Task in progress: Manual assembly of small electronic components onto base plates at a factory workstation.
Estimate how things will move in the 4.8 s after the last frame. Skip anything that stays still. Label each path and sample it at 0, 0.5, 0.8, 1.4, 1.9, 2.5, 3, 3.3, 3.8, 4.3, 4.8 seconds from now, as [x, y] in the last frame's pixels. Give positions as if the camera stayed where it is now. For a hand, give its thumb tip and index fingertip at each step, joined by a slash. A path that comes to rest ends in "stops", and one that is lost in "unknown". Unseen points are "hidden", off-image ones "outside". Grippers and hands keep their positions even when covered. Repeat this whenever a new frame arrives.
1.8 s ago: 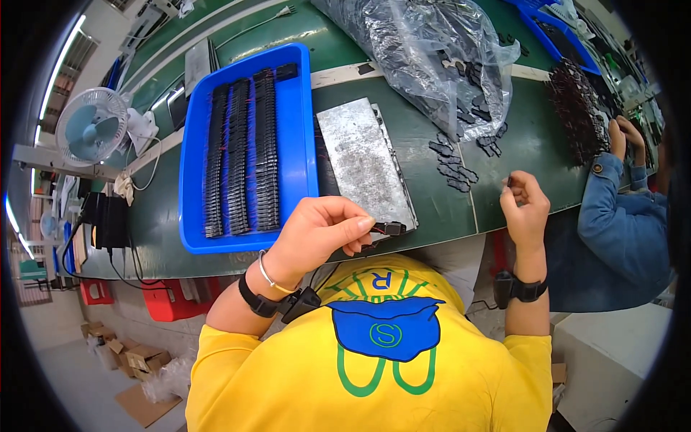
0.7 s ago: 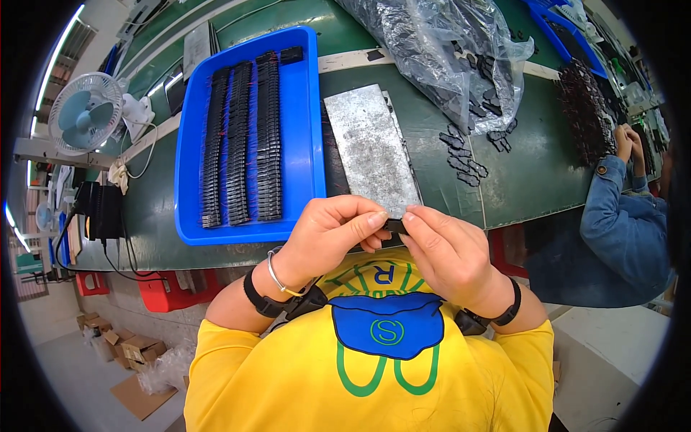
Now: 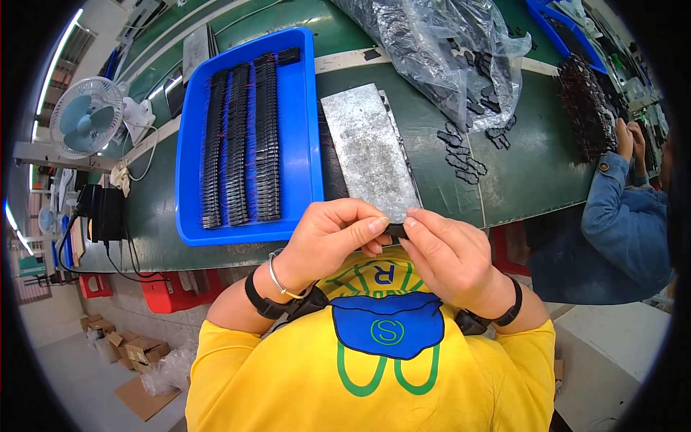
small black speaker with red wires: [394, 231] [393, 234] [395, 237] [393, 246] [389, 247] [388, 247] [398, 254] [398, 259] [395, 251] [393, 250] [394, 258]
right hand: [414, 241]/[412, 221] [413, 243]/[413, 227] [413, 245]/[413, 228] [413, 248]/[410, 236] [406, 255]/[407, 243] [406, 257]/[408, 242] [399, 268]/[404, 237] [400, 270]/[404, 251] [398, 262]/[401, 240] [405, 257]/[410, 245] [400, 265]/[402, 249]

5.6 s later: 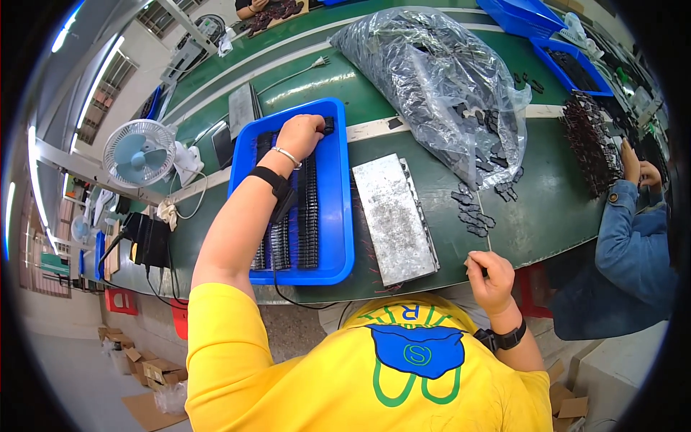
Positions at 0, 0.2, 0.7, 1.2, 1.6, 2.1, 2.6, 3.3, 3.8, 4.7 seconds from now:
rectangular metal plate with dark underside: [394, 219] [394, 219] [394, 219] [395, 223] [381, 221] [343, 202] [249, 171] [237, 105] [243, 109] [243, 109]
left hand: [322, 136]/[321, 131] [322, 135]/[320, 128] [362, 194]/[364, 181] [390, 280]/[389, 243] [359, 259]/[362, 237] [333, 239]/[363, 223] [200, 214]/[268, 178] [251, 109]/[229, 114] [315, 297]/[331, 285] [380, 286]/[391, 277]
right hand: [473, 259]/[473, 255] [473, 260]/[473, 256] [440, 278]/[450, 246] [419, 301]/[436, 251] [399, 315]/[402, 252] [409, 264]/[411, 243] [479, 250]/[478, 248] [484, 251]/[485, 248] [481, 244]/[481, 240] [431, 289]/[424, 270]

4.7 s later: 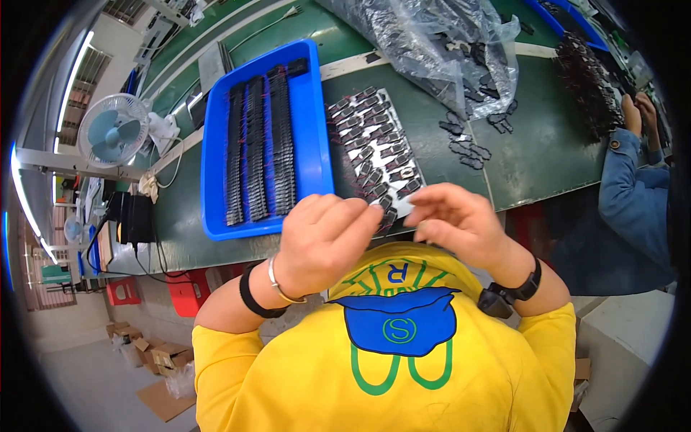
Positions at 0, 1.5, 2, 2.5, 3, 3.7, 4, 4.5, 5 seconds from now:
small black speaker with red wires: hidden [457, 185] [456, 191] [457, 193] [457, 193] [458, 193] [420, 210] [410, 216] [400, 217]
left hand: [364, 224]/[374, 211] [383, 237]/[376, 214] [378, 230]/[379, 208] [379, 229]/[375, 191] [376, 205]/[362, 160] [368, 186]/[357, 142] [399, 229]/[397, 186] [390, 216]/[393, 203] [388, 222]/[393, 211]
right hand: [423, 224]/[412, 203] [454, 196]/[460, 178] [454, 200]/[460, 184] [454, 202]/[461, 185] unknown

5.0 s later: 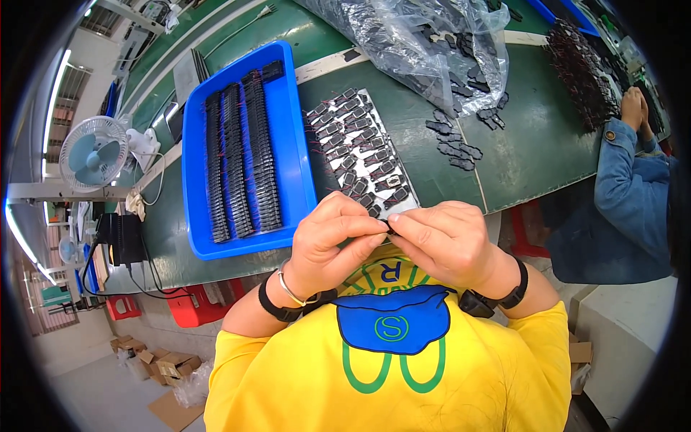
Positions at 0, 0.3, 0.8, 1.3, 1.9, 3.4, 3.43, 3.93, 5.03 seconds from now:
small black speaker with red wires: [390, 228] [389, 222] [392, 219] [392, 229] [393, 234] [374, 221] [373, 221] [384, 227] [387, 233]
small black adhesive pad: hidden hidden hidden hidden hidden [456, 189] [440, 201] [388, 224] [389, 231]
left hand: [377, 237]/[381, 226] [367, 223]/[370, 208] [384, 218]/[385, 212] [376, 220]/[381, 225] [366, 224]/[371, 226] [361, 209]/[368, 214] [363, 209]/[369, 214] [370, 218]/[378, 218] [368, 239]/[376, 232]
right hand: [403, 234]/[400, 219] [406, 232]/[401, 218] [413, 231]/[404, 216] [406, 238]/[407, 224] [454, 197]/[460, 168] [464, 195]/[462, 173] [450, 207]/[446, 185] [407, 236]/[400, 216] [408, 237]/[398, 218]

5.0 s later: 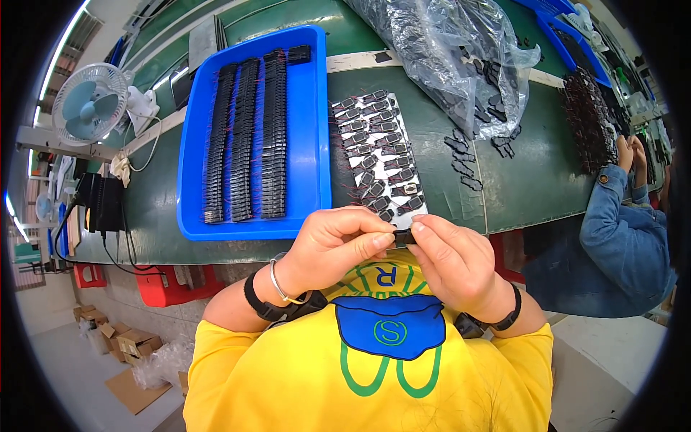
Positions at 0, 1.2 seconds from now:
left hand: [382, 242]/[390, 236] [386, 260]/[387, 248]
right hand: [419, 245]/[419, 225] [411, 257]/[412, 243]

